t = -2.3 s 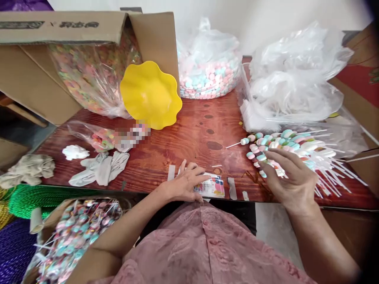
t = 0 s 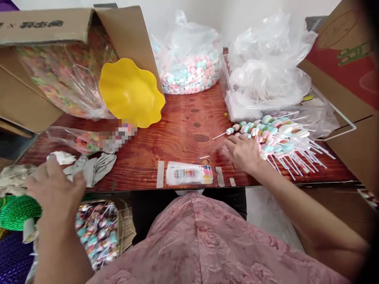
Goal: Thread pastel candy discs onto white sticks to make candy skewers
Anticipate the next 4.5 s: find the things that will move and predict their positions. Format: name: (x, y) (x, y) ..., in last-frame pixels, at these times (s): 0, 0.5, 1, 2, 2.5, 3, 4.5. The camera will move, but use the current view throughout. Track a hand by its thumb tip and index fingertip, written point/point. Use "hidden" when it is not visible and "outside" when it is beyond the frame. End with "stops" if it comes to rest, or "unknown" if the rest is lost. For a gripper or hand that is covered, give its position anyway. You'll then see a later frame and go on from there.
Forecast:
pastel candy skewer on white stick: (236, 128) (252, 126) (234, 155) (234, 160) (234, 161) (233, 160) (224, 168)
left hand: (91, 169)/(78, 157) (193, 185)/(194, 185) (192, 181)/(191, 184) (195, 178)/(195, 181) (194, 179)/(195, 180) (190, 177)/(194, 177) (197, 169)/(193, 173)
right hand: (229, 147)/(224, 147) (228, 129)/(226, 132) (239, 150)/(236, 154) (240, 159)/(238, 160) (243, 162)/(242, 162) (242, 160)/(240, 159) (244, 165)/(244, 161)

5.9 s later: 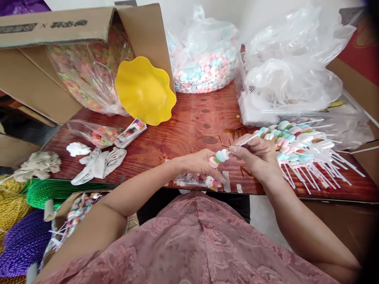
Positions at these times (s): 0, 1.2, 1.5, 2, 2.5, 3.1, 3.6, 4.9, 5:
pastel candy skewer on white stick: (221, 156) (217, 154) (216, 154) (213, 159) (219, 154) (215, 161) (216, 157) (218, 160) (219, 161)
clear printed candy sleeve: (205, 166) (199, 163) (200, 162) (201, 164) (198, 162) (200, 165) (201, 161) (203, 165) (203, 165)
left hand: (227, 184)/(220, 176) (213, 174)/(205, 168) (213, 175)/(206, 167) (215, 175)/(210, 161) (199, 168)/(200, 166) (213, 171)/(205, 168) (211, 163)/(202, 162) (211, 171)/(209, 162) (212, 173)/(206, 165)
right hand: (229, 149)/(234, 153) (222, 143)/(228, 150) (224, 140)/(231, 150) (221, 146)/(227, 156) (236, 145)/(239, 152) (231, 152)/(234, 157) (233, 148)/(235, 155) stops

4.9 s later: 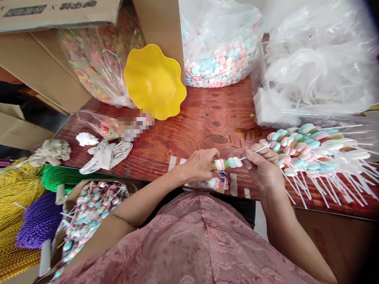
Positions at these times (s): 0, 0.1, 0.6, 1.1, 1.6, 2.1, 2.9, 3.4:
pastel candy skewer on white stick: (228, 163) (228, 164) (223, 164) (227, 162) (224, 161) (220, 160) (213, 153) (212, 149)
clear printed candy sleeve: (210, 166) (209, 166) (209, 167) (201, 165) (204, 166) (201, 164) (198, 159) (198, 155)
left hand: (218, 173)/(216, 163) (219, 175)/(213, 166) (227, 189)/(223, 145) (205, 170)/(198, 167) (211, 172)/(205, 168) (201, 165)/(202, 164) (212, 171)/(207, 164) (209, 160)/(200, 157)
right hand: (245, 152)/(248, 159) (246, 152)/(248, 159) (235, 155)/(241, 165) (251, 156)/(252, 162) (248, 156)/(245, 160) (240, 154)/(239, 160) (231, 147)/(231, 147) (228, 134)/(231, 138)

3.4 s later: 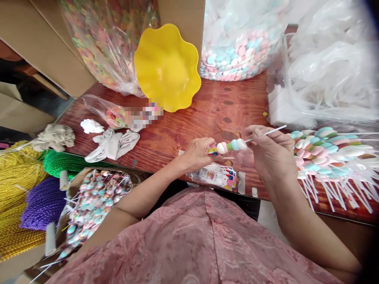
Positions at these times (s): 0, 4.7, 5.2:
pastel candy skewer on white stick: (230, 146) hidden (261, 156)
clear printed candy sleeve: (210, 151) (219, 152) (219, 152)
light grey fabric gloves: (113, 144) (113, 144) (121, 144)
left hand: (222, 157)/(212, 153) (60, 140)/(55, 139) (106, 136)/(98, 126)

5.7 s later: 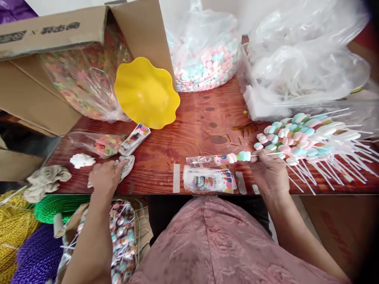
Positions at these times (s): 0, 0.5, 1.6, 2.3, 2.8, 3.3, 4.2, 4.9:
pastel candy skewer on white stick: (238, 156) (221, 160) (221, 165) (223, 162) (212, 163) (218, 161) (219, 146) (205, 151)
clear printed candy sleeve: (207, 160) (199, 165) (201, 164) (207, 164) (202, 166) (206, 163) (188, 127) (181, 133)
light grey fabric gloves: (123, 167) (110, 181) stops
left hand: (123, 163)/(116, 170) (207, 185)/(209, 172) (223, 173)/(207, 166) (229, 176)/(213, 167) (224, 175)/(207, 173) (219, 176)/(209, 168) (193, 107)/(196, 118) (181, 114)/(194, 123)

